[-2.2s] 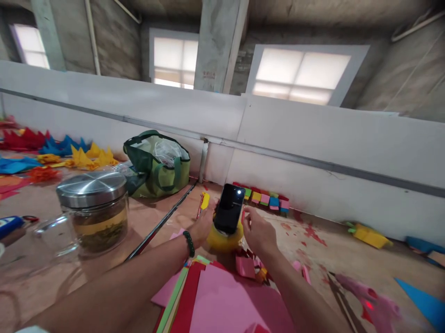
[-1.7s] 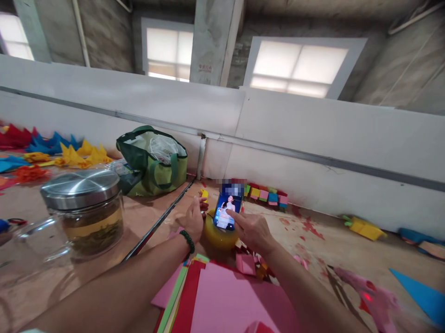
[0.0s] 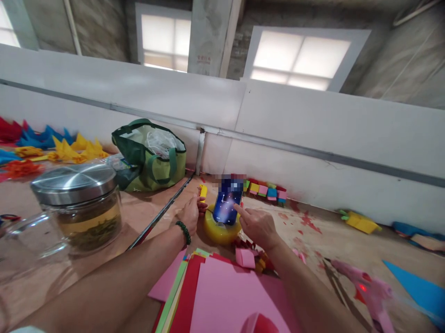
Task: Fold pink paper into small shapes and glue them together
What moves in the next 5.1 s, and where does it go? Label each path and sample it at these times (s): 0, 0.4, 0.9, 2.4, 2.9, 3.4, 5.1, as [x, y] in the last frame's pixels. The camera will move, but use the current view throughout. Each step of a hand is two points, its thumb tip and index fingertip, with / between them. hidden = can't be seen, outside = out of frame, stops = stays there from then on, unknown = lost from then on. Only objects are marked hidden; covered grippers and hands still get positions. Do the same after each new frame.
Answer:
right hand: [242, 214]/[233, 206] [257, 207]/[250, 202] [263, 204]/[258, 199] [263, 204]/[258, 200] [285, 188]/[277, 183] outside outside

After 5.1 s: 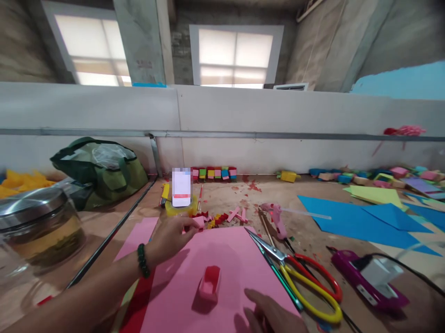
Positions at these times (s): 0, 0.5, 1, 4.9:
pink hot glue gun: [275, 216] [275, 216] [275, 216] [273, 227]
red zigzag paper strip: [213, 222] [226, 217] [250, 224] [229, 212]
left hand: [198, 228]/[200, 230] [223, 223]/[223, 223] [242, 228]/[248, 230] [238, 218]/[238, 214]

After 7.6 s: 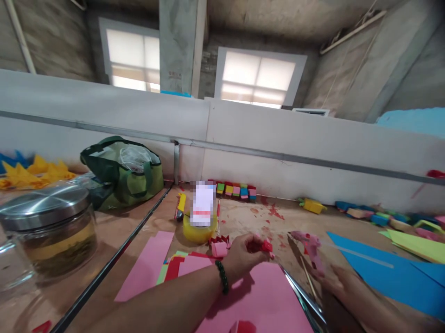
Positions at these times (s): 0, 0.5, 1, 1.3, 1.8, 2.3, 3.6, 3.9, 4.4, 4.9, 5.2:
red zigzag paper strip: [266, 246] [268, 252] [191, 266] [194, 276] [213, 329] outside [209, 295] [211, 296] [215, 308] stops
thin wooden stick: [307, 275] [307, 275] [307, 275] [307, 275] [307, 275] [307, 275] [307, 275] [307, 275] [298, 263] [317, 250] [338, 290]
left hand: [278, 255]/[267, 249] [269, 262]/[263, 250] [191, 281]/[191, 268] [193, 288]/[194, 269] outside/[218, 324] outside/[240, 332] [208, 302]/[204, 287] [208, 302]/[206, 289] [211, 312]/[210, 300] stops

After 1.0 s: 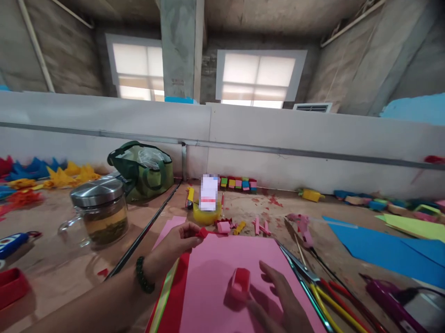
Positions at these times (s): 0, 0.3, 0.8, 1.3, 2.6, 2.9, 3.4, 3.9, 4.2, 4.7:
red zigzag paper strip: [202, 233] [205, 238] [219, 264] [232, 265] [216, 252] [218, 251] [221, 258] [220, 254] [221, 256] [220, 247]
thin wooden stick: [299, 248] [299, 248] [299, 248] [299, 248] [299, 248] [299, 248] [291, 237] [299, 219] [307, 239] [310, 247]
left hand: [203, 242]/[202, 235] [204, 244]/[204, 236] [216, 269]/[223, 262] [230, 267]/[237, 263] [215, 254]/[213, 248] [216, 252]/[214, 248] [218, 258]/[218, 255] [218, 256]/[218, 251] [219, 257]/[218, 252] [215, 252]/[216, 246]

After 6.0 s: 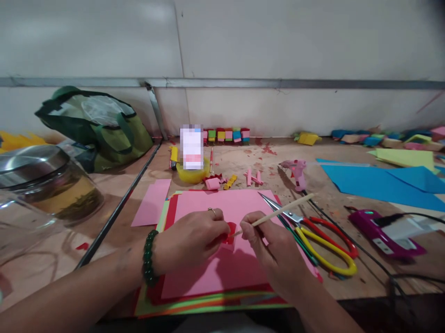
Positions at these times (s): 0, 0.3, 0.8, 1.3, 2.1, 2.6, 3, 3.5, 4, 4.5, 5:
thin wooden stick: [275, 214] [268, 214] [267, 215] [290, 216] [268, 218] [285, 212] [270, 215] [268, 217] [268, 215] [271, 213] [268, 217]
left hand: [220, 237]/[224, 241] [221, 237]/[229, 237] [225, 246]/[239, 236] [223, 243]/[235, 243] [221, 242]/[235, 244] [219, 240]/[234, 243] [224, 252]/[242, 234] [225, 244]/[237, 236] [219, 248]/[234, 241] stops

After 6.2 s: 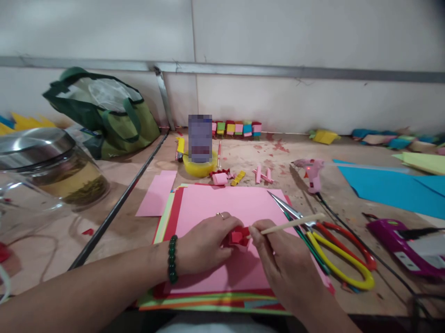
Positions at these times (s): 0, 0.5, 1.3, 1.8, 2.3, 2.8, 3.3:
small pink paper box with red lining: [240, 239] [238, 239] [237, 223] [238, 230] [230, 215] [229, 217] [229, 225]
red zigzag paper strip: [236, 237] [235, 236] [238, 224] [249, 234] [244, 222] [242, 223] [244, 226]
thin wooden stick: [286, 226] [297, 231] [271, 296] stops
left hand: [236, 247]/[245, 238] [239, 249]/[245, 235] [229, 226]/[241, 210] [248, 253]/[247, 206] [243, 234]/[240, 212] [252, 239]/[238, 197] unknown
right hand: [256, 232]/[251, 242] [267, 230]/[261, 240] [258, 226]/[253, 203] [256, 219]/[243, 216] [251, 229]/[249, 218] [244, 233]/[242, 226] [250, 230]/[249, 227]

